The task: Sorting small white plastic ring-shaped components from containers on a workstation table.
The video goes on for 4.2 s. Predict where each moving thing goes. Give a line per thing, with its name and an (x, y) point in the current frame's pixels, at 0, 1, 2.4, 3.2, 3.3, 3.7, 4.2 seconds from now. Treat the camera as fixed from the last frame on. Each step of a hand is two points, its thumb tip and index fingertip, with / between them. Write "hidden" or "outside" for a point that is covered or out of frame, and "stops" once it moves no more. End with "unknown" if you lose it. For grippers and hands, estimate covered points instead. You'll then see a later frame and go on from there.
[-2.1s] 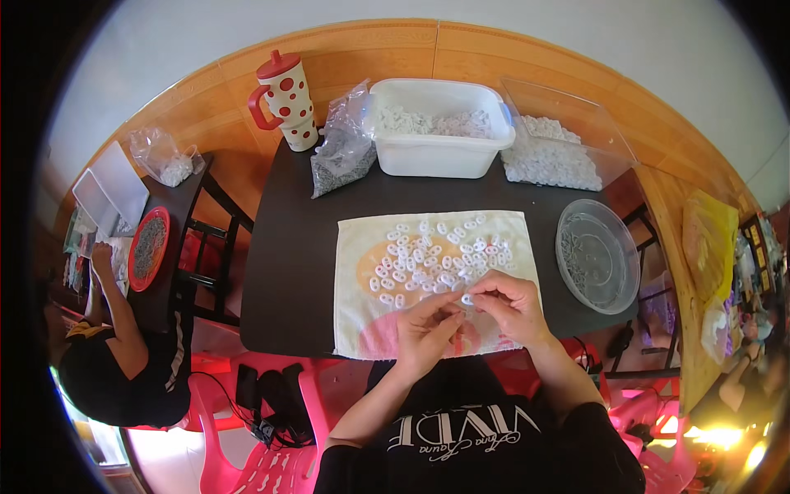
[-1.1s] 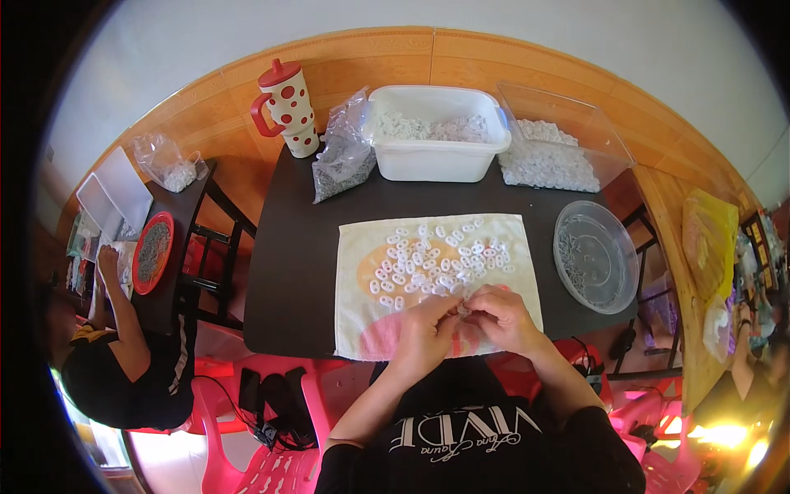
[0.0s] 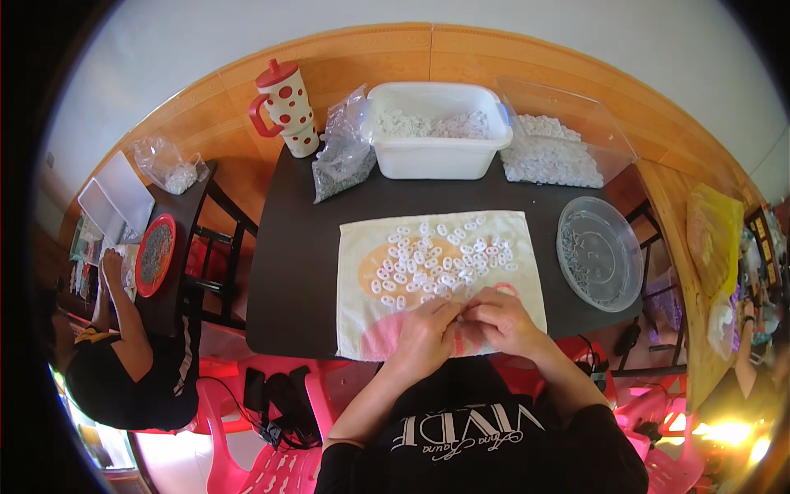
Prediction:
left hand: (453, 321)/(463, 306) (443, 336)/(453, 331) (450, 332)/(457, 319) (448, 298)/(449, 276) (450, 300)/(452, 283) (446, 302)/(451, 295) (453, 314)/(455, 299)
right hand: (473, 323)/(468, 318) (477, 340)/(478, 337) (474, 275)/(463, 265) (474, 295)/(470, 289) (474, 302)/(473, 293) (611, 264)/(612, 261) (592, 261)/(587, 254)

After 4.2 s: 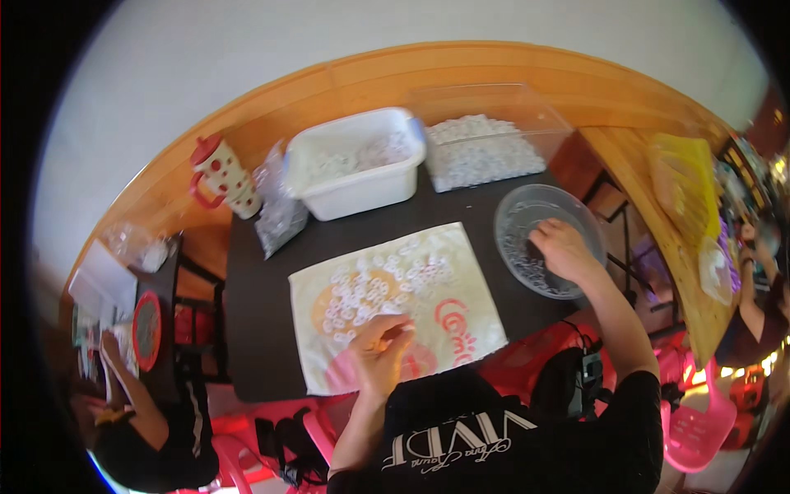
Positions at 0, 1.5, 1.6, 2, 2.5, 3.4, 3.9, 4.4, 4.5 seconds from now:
small white plastic insert: hidden hidden hidden (407, 316) (401, 325) (390, 323) (387, 335) stops
left hand: (406, 335)/(402, 322) (393, 302)/(394, 294) (394, 301)/(395, 295) (398, 325)/(400, 306) (396, 330)/(389, 303) (390, 336)/(385, 315) (385, 342)/(379, 322) stops
right hand: (547, 247)/(539, 242) (442, 320)/(440, 316) (442, 319)/(441, 316) (420, 310)/(418, 312) (410, 320)/(408, 321) (430, 309)/(424, 306) (417, 337)/(412, 329) (429, 337)/(415, 329) (430, 337)/(418, 332)

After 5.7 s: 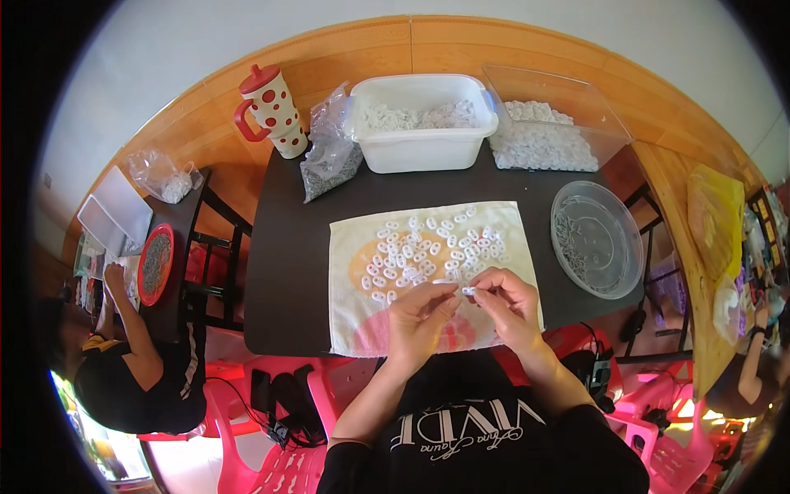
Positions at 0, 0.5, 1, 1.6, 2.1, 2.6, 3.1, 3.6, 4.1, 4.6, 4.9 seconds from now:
small white plastic insert: (468, 291) (484, 282) (482, 300) (458, 305) (461, 307) (462, 308) (463, 306) hidden hidden hidden hidden
left hand: (455, 302)/(456, 288) (454, 300)/(454, 292) (451, 304)/(454, 292) (446, 304)/(450, 291) (440, 301)/(449, 284) (441, 303)/(447, 289) (452, 315)/(458, 290) (452, 317)/(456, 292) (451, 316)/(455, 293) (443, 311)/(449, 289) (439, 315)/(448, 308)
right hand: (476, 294)/(477, 292) (490, 283)/(492, 277) (488, 298)/(489, 292) (463, 302)/(464, 298) (468, 305)/(467, 301) (469, 308)/(466, 303) (466, 306)/(466, 302) (467, 306)/(468, 303) (467, 307)/(468, 304) (471, 308)/(464, 298) (470, 314)/(459, 310)

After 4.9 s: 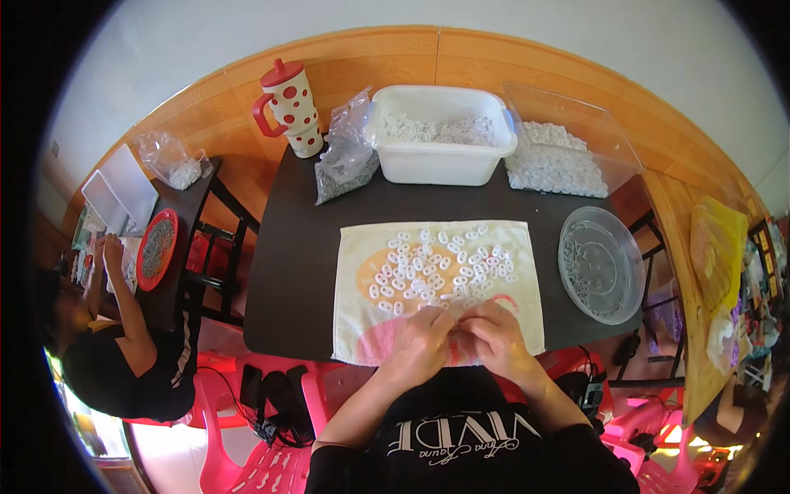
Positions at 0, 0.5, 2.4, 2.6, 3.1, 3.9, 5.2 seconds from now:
right hand: (473, 331)/(463, 326) (467, 342)/(466, 338) (495, 297)/(485, 287) (482, 308)/(479, 302) (473, 304)/(466, 296) (476, 310)/(463, 302) (590, 272)/(589, 264)

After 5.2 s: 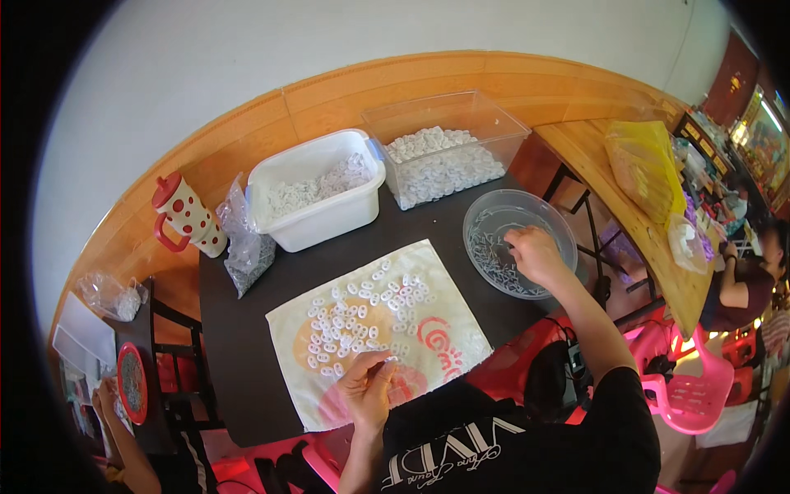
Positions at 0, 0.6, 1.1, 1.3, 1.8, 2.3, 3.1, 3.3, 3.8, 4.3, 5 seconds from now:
left hand: (391, 364)/(387, 353) (398, 360)/(391, 344) (403, 363)/(387, 337) (404, 364)/(389, 337) (406, 364)/(390, 338) (407, 365)/(389, 337) (403, 366)/(389, 339) (402, 366)/(387, 339) (403, 367)/(389, 339) (403, 365)/(390, 338) (394, 361)/(382, 342)
right hand: (518, 252)/(513, 246) (453, 309)/(451, 306) (407, 349)/(401, 346) (408, 352)/(401, 350) (404, 350)/(391, 348) (399, 346)/(389, 342) (401, 346)/(397, 347) (403, 345)/(398, 346) (400, 348)/(390, 345) (403, 351)/(388, 347) (418, 320)/(409, 312)

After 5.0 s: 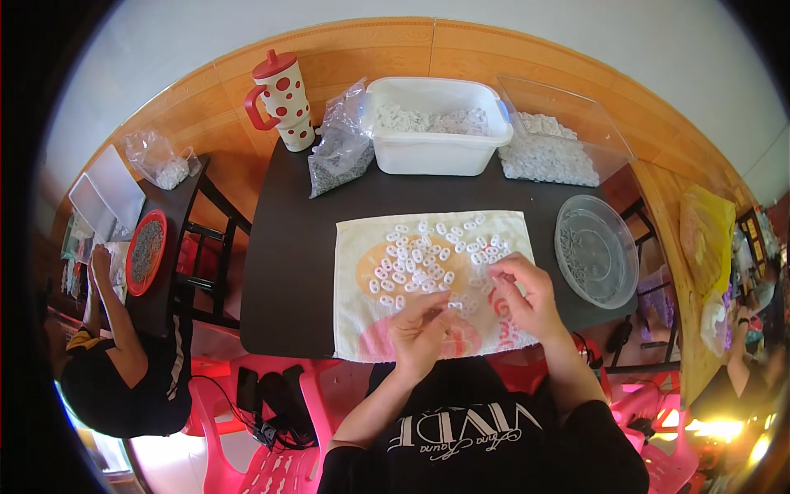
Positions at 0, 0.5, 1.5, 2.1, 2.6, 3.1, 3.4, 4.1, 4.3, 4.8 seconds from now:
left hand: (451, 316)/(448, 293) (448, 312)/(449, 299) (458, 315)/(455, 292) (461, 325)/(462, 293) (462, 326)/(463, 301) (462, 323)/(463, 305) (460, 321)/(463, 304) (455, 320)/(461, 307) (448, 320)/(457, 307) (442, 327)/(453, 321)
right hand: (495, 282)/(491, 272) (487, 317)/(485, 310) (516, 314)/(514, 312) (471, 301)/(475, 301) (471, 306)/(478, 310) (470, 311)/(477, 313) (476, 316)/(474, 308) (474, 321)/(471, 310) (469, 322)/(468, 312) (468, 334)/(471, 328)

